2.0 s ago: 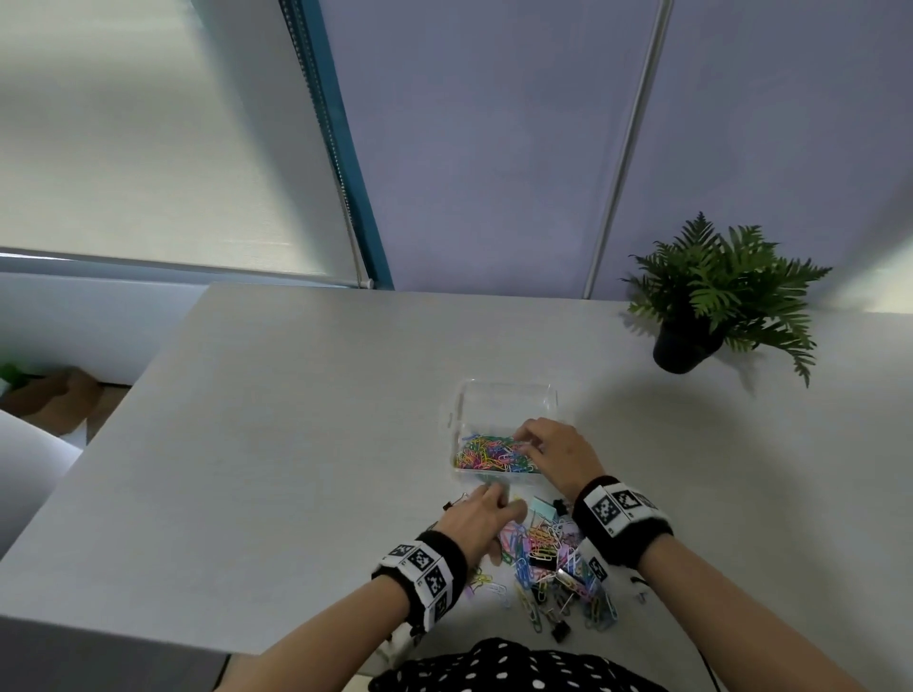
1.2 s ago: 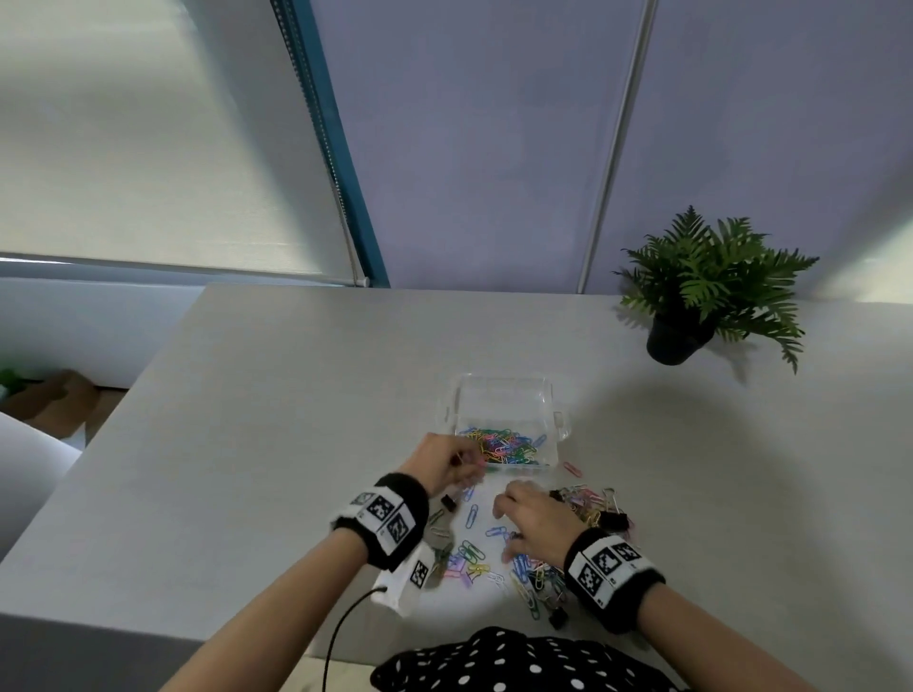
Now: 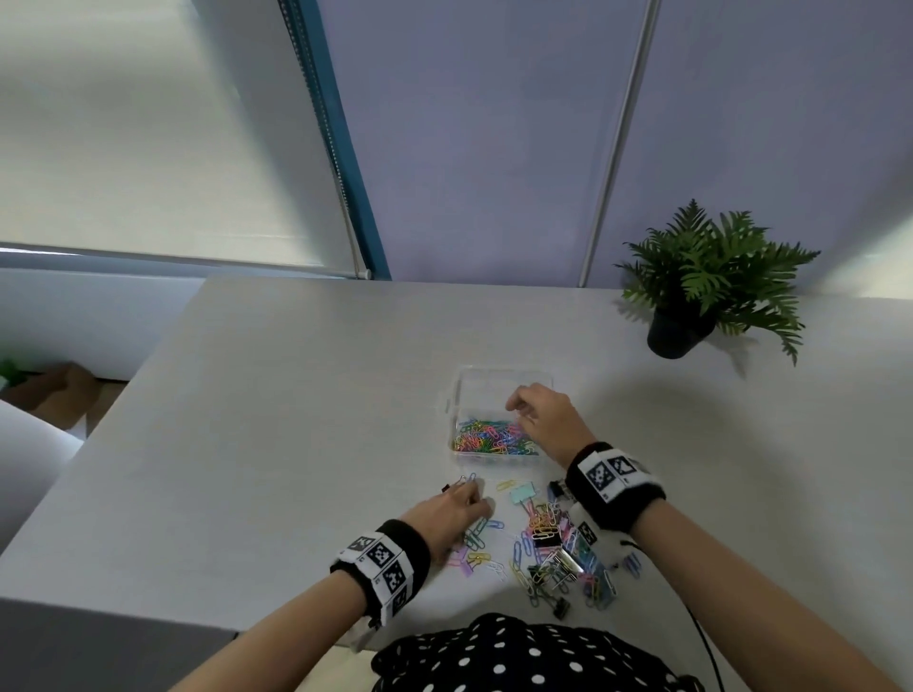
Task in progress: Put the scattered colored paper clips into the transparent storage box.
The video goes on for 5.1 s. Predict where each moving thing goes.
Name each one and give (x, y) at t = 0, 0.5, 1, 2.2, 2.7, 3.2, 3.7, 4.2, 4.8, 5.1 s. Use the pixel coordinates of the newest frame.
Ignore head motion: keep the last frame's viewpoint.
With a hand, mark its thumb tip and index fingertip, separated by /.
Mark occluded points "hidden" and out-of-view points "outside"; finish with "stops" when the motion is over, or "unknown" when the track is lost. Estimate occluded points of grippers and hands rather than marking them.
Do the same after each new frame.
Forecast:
left hand: (470, 522)/(489, 510) (457, 526)/(484, 505) (462, 521)/(478, 494) (465, 419)/(480, 412) (435, 510)/(442, 503) (437, 505)/(441, 493) (430, 494)/(432, 484) (427, 515)/(439, 512) (455, 530)/(459, 520) (462, 524)/(465, 510)
right hand: (520, 417)/(511, 412) (493, 575)/(489, 509) (496, 535)/(491, 524) (519, 419)/(517, 410) (531, 541)/(508, 513) (502, 500)/(476, 487) (489, 504)/(486, 493) (501, 509)/(497, 501) (520, 523)/(510, 516) (532, 575)/(516, 553)

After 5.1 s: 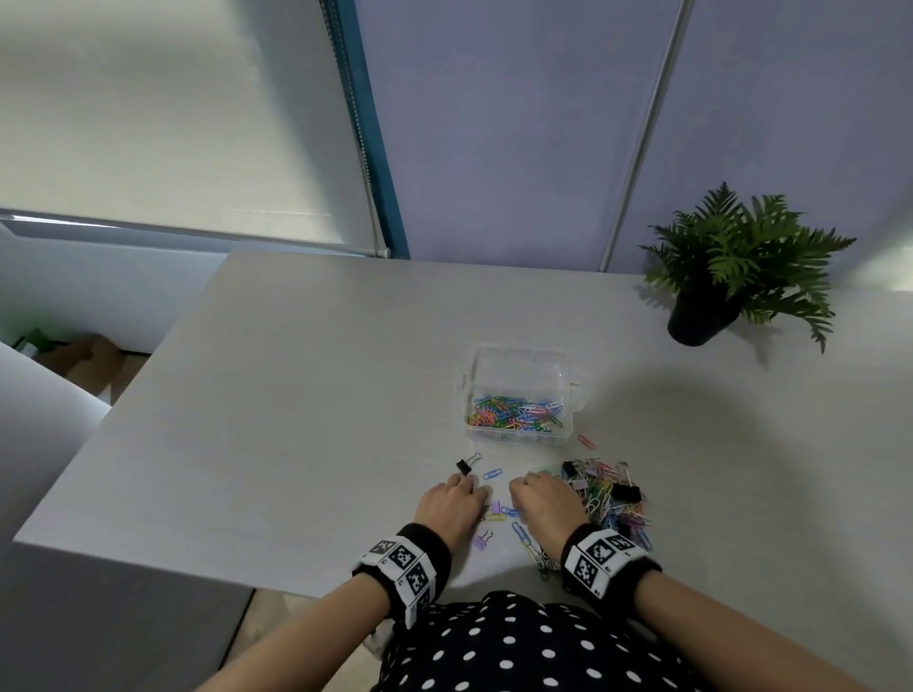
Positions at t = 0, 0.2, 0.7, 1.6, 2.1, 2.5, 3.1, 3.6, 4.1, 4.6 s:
left hand: (475, 497)/(478, 485) (474, 497)/(477, 474) (488, 390)/(501, 387) (459, 474)/(467, 470) (467, 483)/(473, 483) (447, 523)/(448, 506) (444, 506)/(445, 500) (459, 486)/(464, 475) (453, 479)/(453, 479) (453, 496)/(458, 490)
right hand: (543, 550)/(528, 528) (522, 499)/(518, 495) (538, 395)/(529, 396) (512, 496)/(504, 485) (515, 508)/(505, 505) (504, 503)/(492, 495) (524, 521)/(520, 519) (529, 521)/(517, 521) (531, 461)/(530, 451) (520, 415)/(507, 413)

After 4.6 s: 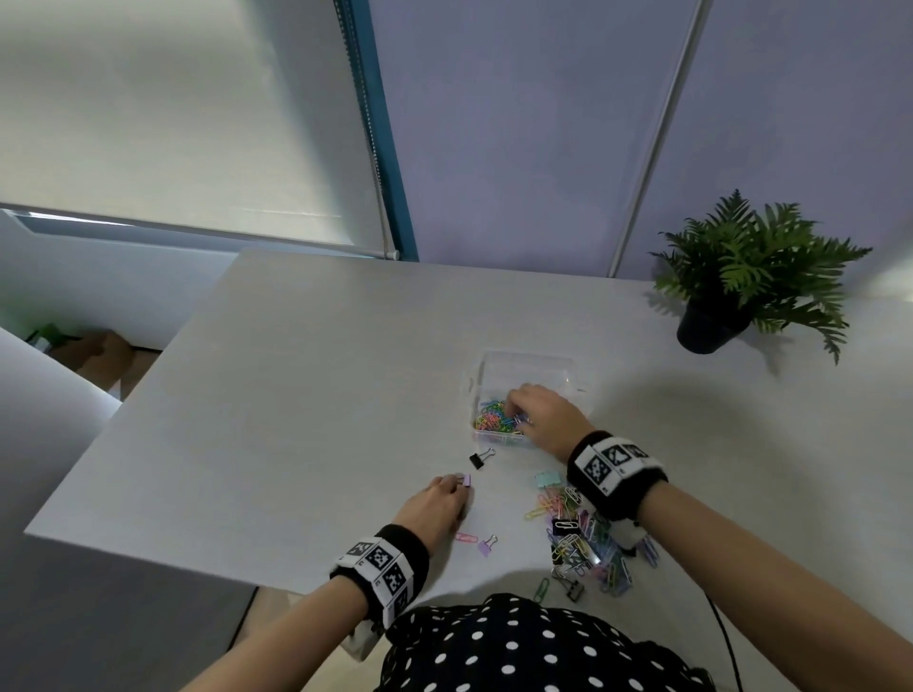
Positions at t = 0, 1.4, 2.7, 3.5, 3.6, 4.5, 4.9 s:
left hand: (458, 500)/(462, 494) (486, 398)/(496, 398) (438, 485)/(437, 485) (448, 487)/(452, 485) (449, 490)/(456, 483) (457, 508)/(468, 477) (442, 528)/(457, 516)
right hand: (527, 420)/(514, 418) (542, 507)/(536, 504) (537, 446)/(531, 442) (518, 358)/(521, 369) (522, 363)/(519, 371) (518, 356)/(513, 356) (523, 366)/(518, 369)

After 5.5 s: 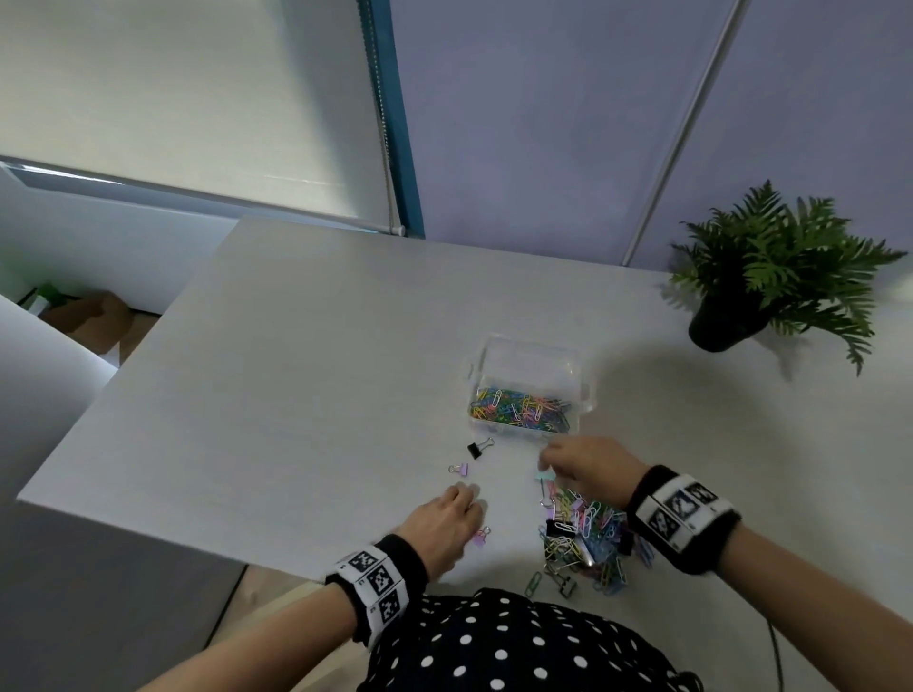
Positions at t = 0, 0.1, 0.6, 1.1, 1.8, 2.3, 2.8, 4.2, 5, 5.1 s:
pile of colored paper clips: (588, 531) (588, 531) (588, 531) (588, 531) (610, 529) (561, 521) stops
large black binder clip: (631, 500) (631, 500) (631, 500) (631, 500) (631, 500) (580, 512) (581, 493) stops
left hand: (456, 532)/(476, 499) (459, 532)/(476, 502) (502, 389)/(504, 387) (545, 468)/(555, 465) (542, 564)/(597, 571) (482, 540)/(514, 524) (514, 472)/(519, 470) (511, 393)/(522, 380) (576, 547)/(596, 541) (566, 531)/(584, 523)
right hand: (548, 468)/(538, 462) (577, 504)/(566, 490) (602, 536)/(579, 511) (592, 471)/(583, 467) (613, 479)/(603, 445) (573, 514)/(564, 483) (600, 487)/(582, 451) (566, 409)/(553, 406) (617, 546)/(613, 507) (620, 530)/(615, 512)

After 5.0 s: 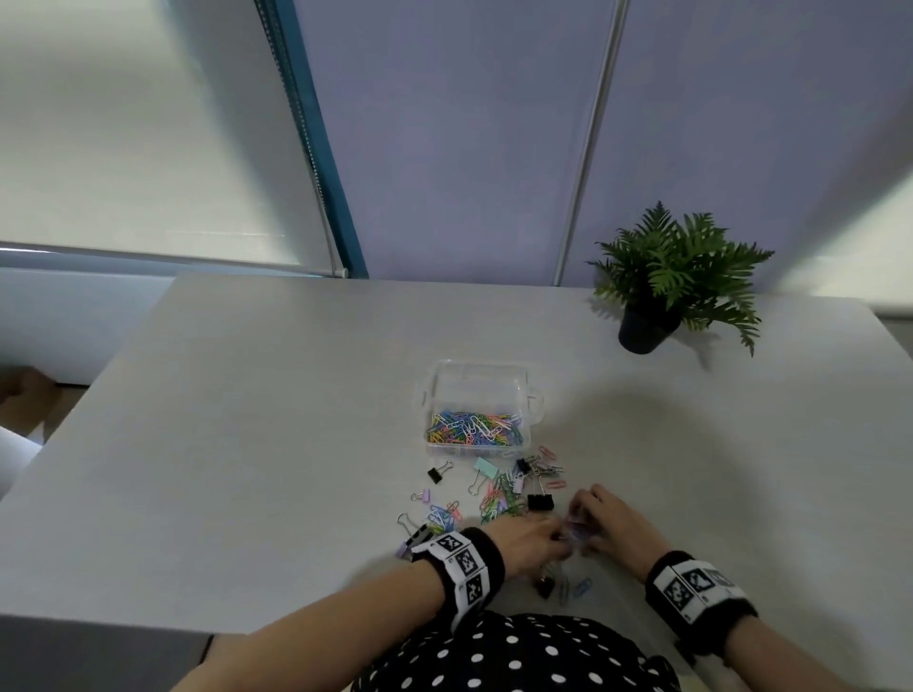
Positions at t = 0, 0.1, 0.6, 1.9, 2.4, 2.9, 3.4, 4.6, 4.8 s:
left hand: (541, 555)/(559, 546) (529, 541)/(546, 530) (521, 511)/(523, 506) (491, 547)/(504, 528) (513, 522)/(526, 515) (527, 527)/(539, 516) (522, 521)/(532, 505) (523, 485)/(536, 482) (542, 556)/(552, 519)
right hand: (580, 548)/(572, 511) (580, 532)/(574, 515) (579, 520)/(581, 513) (562, 603)/(547, 590) (577, 581)/(589, 575) (592, 562)/(596, 546) (574, 544)/(564, 525) (582, 521)/(574, 491) (582, 571)/(585, 524)

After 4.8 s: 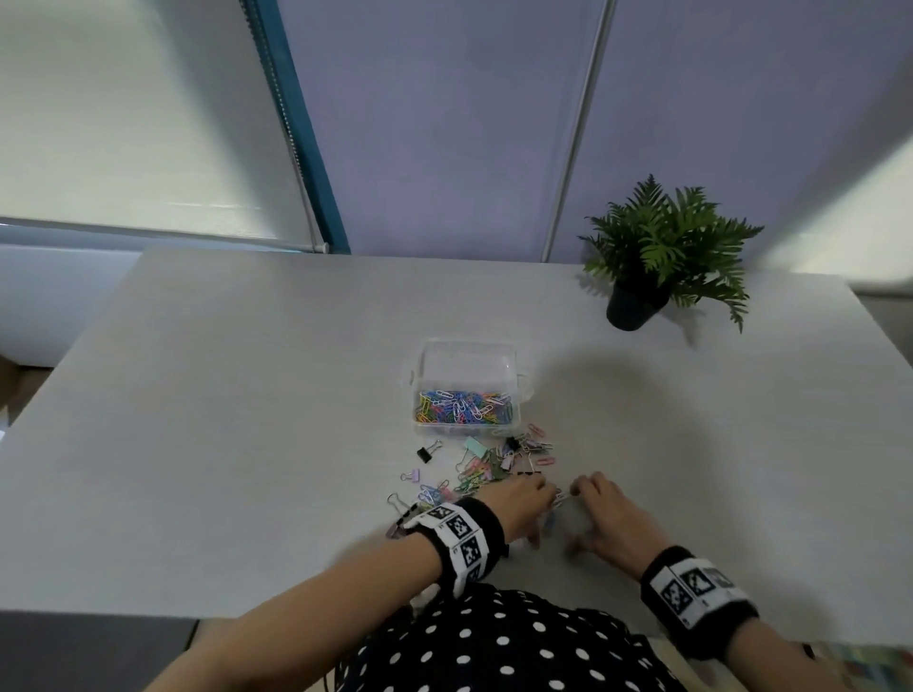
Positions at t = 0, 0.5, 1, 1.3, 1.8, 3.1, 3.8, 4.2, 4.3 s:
left hand: (532, 532)/(542, 495) (533, 527)/(538, 499) (539, 522)/(549, 504) (540, 516)/(547, 502) (536, 518)/(545, 504) (500, 445)/(496, 441) (446, 382)/(471, 373) (522, 472)/(540, 469) (515, 479)/(534, 472)
right hand: (570, 544)/(573, 499) (578, 526)/(569, 515) (578, 546)/(562, 534) (579, 556)/(570, 544) (572, 550)/(565, 546) (563, 470)/(565, 463) (526, 394)/(514, 395) (552, 469)/(546, 441) (556, 497)/(551, 457)

